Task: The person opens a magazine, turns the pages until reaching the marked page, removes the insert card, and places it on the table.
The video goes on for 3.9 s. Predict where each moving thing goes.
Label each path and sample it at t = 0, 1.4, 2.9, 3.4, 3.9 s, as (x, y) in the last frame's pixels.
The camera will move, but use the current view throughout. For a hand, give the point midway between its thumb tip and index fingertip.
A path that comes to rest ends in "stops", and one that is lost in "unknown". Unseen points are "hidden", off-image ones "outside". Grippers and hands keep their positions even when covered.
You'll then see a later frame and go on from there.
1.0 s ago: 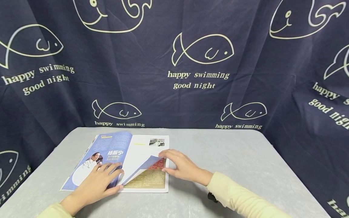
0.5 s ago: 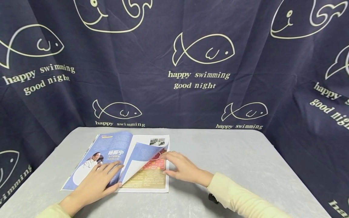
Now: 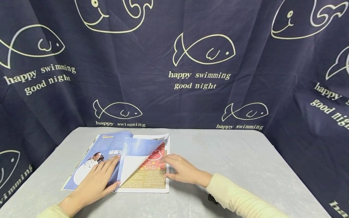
right hand: (165, 170) (167, 163) (166, 149) stops

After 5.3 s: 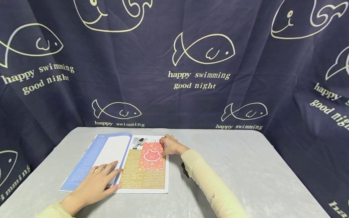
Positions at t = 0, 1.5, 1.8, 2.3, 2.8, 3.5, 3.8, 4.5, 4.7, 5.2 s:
red card with bear picture: (152, 156) (152, 154) (153, 154) (153, 153) (153, 152) (161, 152) (168, 153) (182, 154) (184, 155) (187, 157)
right hand: (163, 149) (164, 147) (164, 146) (164, 143) (165, 142) (172, 142) (179, 143) (193, 144) (195, 145) (197, 147)

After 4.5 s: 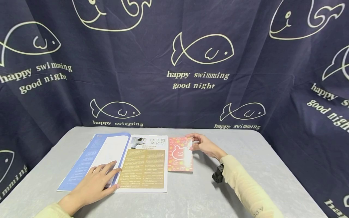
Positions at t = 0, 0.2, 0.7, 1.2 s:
right hand: (192, 144) (194, 144) (196, 147) (198, 146)

